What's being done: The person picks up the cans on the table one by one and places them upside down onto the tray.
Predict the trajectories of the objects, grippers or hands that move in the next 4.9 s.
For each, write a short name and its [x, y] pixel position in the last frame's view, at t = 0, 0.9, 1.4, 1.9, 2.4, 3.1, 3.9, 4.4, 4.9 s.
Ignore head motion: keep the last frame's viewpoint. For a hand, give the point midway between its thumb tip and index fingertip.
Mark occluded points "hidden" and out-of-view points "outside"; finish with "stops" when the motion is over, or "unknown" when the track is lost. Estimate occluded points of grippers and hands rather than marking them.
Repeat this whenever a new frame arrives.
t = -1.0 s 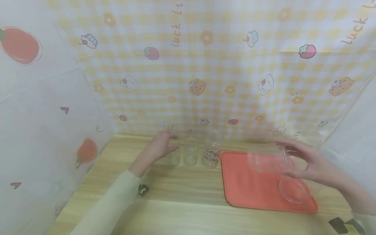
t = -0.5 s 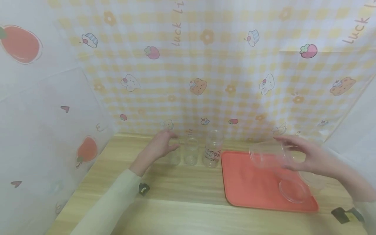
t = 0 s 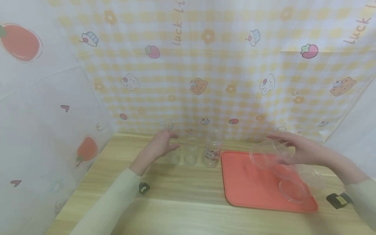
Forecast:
clear plastic can: [271, 154] [265, 161] stops
slim clear plastic can: [172, 151] [172, 151] [172, 151] [172, 151] [172, 151] [168, 149] [164, 149] [161, 152] [162, 156]
left hand: [176, 143] [177, 142] [177, 143] [177, 143] [177, 143] [171, 140] [165, 137] [160, 140] [160, 145]
right hand: [270, 150] [260, 158] [259, 159] [259, 154] [263, 156] [270, 158] [273, 158] [276, 159] [277, 161]

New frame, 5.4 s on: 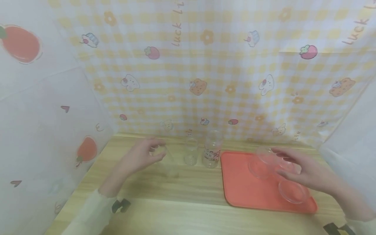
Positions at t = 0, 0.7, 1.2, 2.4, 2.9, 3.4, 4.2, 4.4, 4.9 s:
slim clear plastic can: [165, 161] [169, 166] [173, 165] [178, 163] [181, 163] [183, 162] [187, 159] [188, 158] [192, 159]
left hand: [163, 150] [164, 155] [166, 156] [168, 156] [168, 155] [169, 154] [171, 152] stops
right hand: [273, 163] [267, 164] [262, 163] [257, 162] [256, 162] [256, 162] [251, 162] [248, 162] [244, 162]

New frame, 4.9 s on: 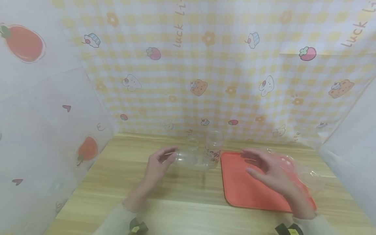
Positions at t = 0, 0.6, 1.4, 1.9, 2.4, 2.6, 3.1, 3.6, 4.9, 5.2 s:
slim clear plastic can: [192, 159] [196, 159] [198, 160] [201, 160] [202, 162] [203, 162] [204, 161] [207, 160] [220, 162] [223, 163]
left hand: [174, 152] [177, 152] [180, 154] [181, 154] [183, 155] [183, 155] [180, 152] [180, 149] [185, 141] [188, 142]
right hand: [244, 163] [236, 163] [223, 165] [216, 165] [214, 165] [216, 165] [219, 165] [223, 165] [235, 166] [238, 168]

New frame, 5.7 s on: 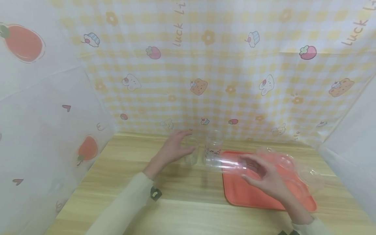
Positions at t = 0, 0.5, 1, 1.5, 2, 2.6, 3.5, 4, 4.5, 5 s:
slim clear plastic can: [227, 163] [232, 164] [241, 165] [251, 166] [260, 168] [268, 171] [275, 170] [276, 174] [274, 180] [271, 183]
right hand: [241, 169] [248, 170] [258, 171] [265, 172] [277, 174] [285, 175] [290, 173] [285, 172] [279, 177] [270, 181]

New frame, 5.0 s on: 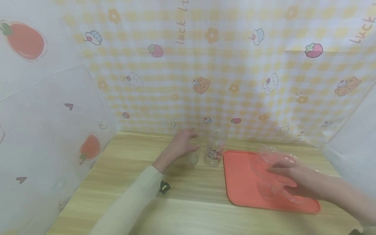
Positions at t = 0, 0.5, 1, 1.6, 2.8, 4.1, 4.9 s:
slim clear plastic can: [193, 149] [193, 149] [193, 149] [193, 149] [187, 149] [177, 153] [178, 157]
left hand: [196, 142] [196, 142] [196, 142] [196, 142] [190, 141] [173, 140] [169, 146]
right hand: [274, 182] [273, 182] [272, 179] [278, 172] [286, 166] [289, 164] [284, 162]

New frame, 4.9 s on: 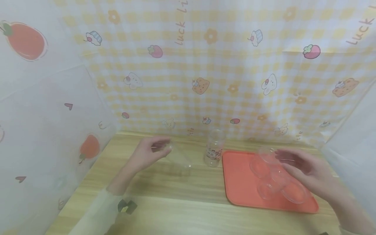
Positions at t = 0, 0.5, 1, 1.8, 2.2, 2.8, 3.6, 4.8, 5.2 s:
slim clear plastic can: [177, 157] [179, 159] [183, 160] [187, 158] [192, 156] [197, 154] [206, 154] [206, 154] [209, 154]
left hand: [168, 146] [167, 148] [168, 150] [171, 149] [174, 148] [179, 148] [187, 149] stops
right hand: [282, 161] [273, 159] [263, 157] [248, 156] [240, 155] [231, 155] [218, 158] [217, 158] [222, 156]

